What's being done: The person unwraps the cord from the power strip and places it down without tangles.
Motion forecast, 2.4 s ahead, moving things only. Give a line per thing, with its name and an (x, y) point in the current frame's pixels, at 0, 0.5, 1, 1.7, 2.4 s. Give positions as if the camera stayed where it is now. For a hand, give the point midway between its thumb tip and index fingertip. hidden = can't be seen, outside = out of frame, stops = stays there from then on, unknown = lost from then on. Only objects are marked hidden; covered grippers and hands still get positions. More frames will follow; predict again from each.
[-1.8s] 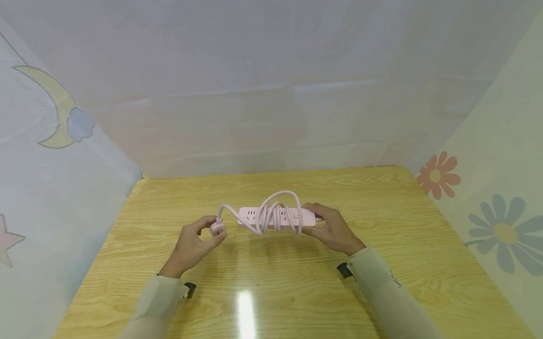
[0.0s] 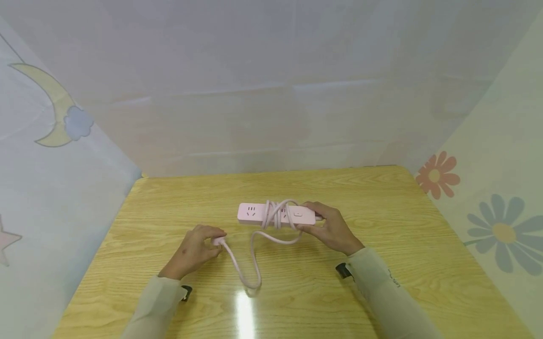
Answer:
left hand: (229, 244) (228, 253) (231, 256) (259, 246) (272, 247)

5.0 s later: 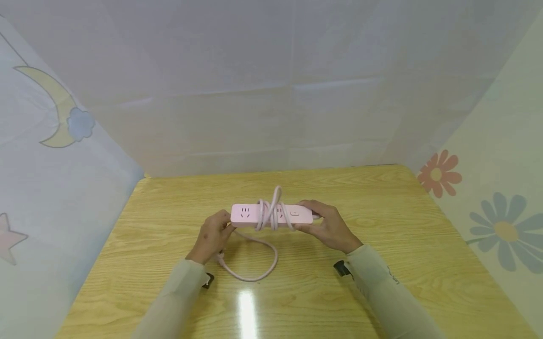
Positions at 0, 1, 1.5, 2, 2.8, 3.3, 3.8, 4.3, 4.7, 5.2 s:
left hand: (242, 225) (239, 213) (239, 210) (239, 210) (237, 214) (236, 215) (236, 220) (237, 228) (237, 233) (236, 239)

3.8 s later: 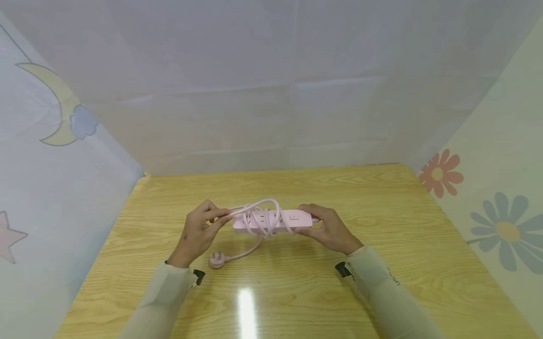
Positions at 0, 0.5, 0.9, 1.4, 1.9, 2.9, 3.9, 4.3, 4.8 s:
left hand: (236, 219) (237, 227) (237, 232) (236, 238) (239, 244) (243, 249) (243, 245) (243, 243) (240, 235)

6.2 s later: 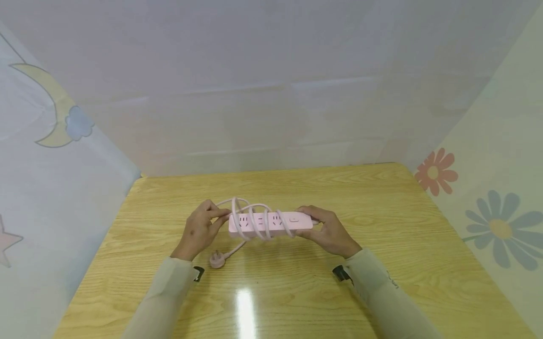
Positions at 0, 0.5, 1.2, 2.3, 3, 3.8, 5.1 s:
pink power strip with cord: (271, 223) (269, 226) (269, 227) (269, 226) (273, 218) (273, 213) (274, 212)
left hand: (234, 218) (233, 213) (232, 211) (232, 212) (237, 225) (240, 249) (241, 233)

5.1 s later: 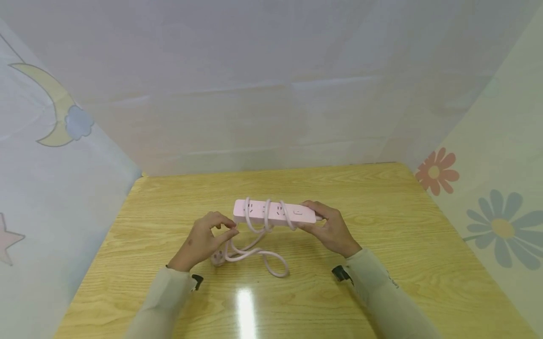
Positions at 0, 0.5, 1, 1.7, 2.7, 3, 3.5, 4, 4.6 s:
left hand: (242, 232) (246, 220) (247, 216) (244, 210) (234, 203) (233, 203) (230, 202) (229, 206) (227, 212)

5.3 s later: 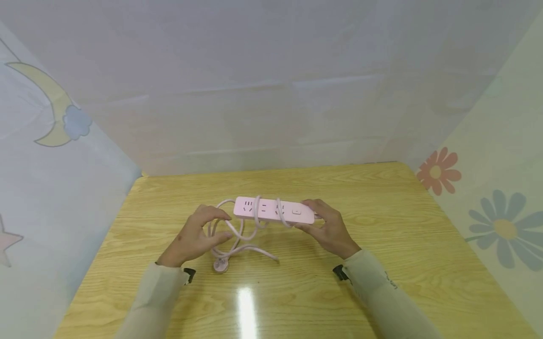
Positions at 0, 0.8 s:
left hand: (236, 231) (240, 246)

